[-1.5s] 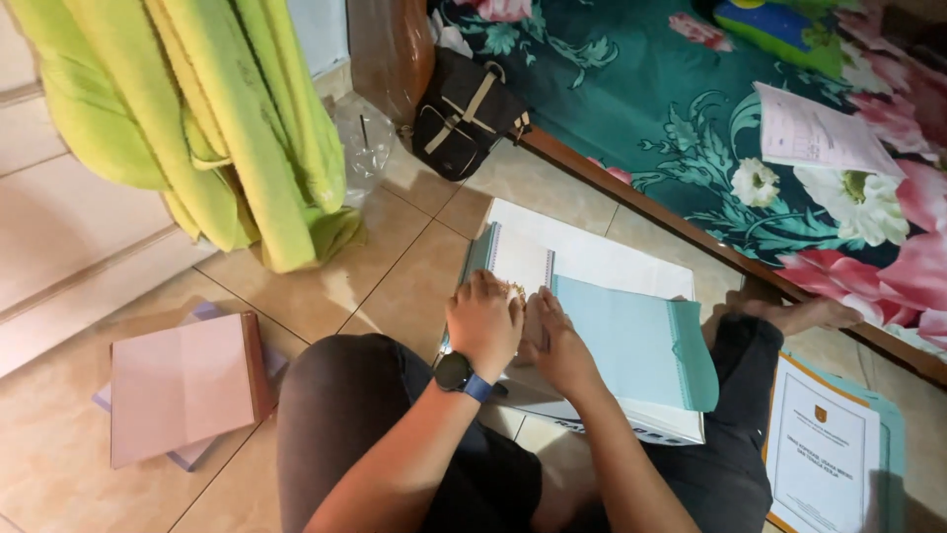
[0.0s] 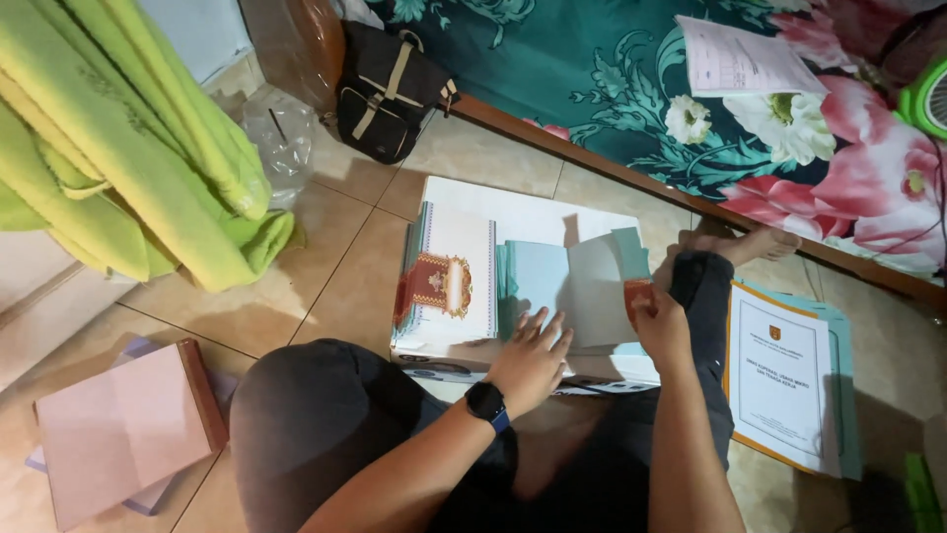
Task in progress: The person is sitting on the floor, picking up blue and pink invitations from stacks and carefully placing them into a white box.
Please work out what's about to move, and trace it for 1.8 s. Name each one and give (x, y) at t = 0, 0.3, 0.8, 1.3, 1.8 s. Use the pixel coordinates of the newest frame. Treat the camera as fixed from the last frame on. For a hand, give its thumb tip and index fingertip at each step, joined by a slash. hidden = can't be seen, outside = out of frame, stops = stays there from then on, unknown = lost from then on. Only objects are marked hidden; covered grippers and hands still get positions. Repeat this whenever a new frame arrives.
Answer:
left hand: (560, 363)/(568, 331) (555, 355)/(551, 324) (553, 356)/(545, 324) (552, 356)/(541, 326) (589, 302)/(582, 275)
right hand: (638, 303)/(640, 297) (635, 307)/(641, 294) (624, 313)/(643, 302) (629, 317)/(627, 304) (596, 313)/(610, 288)

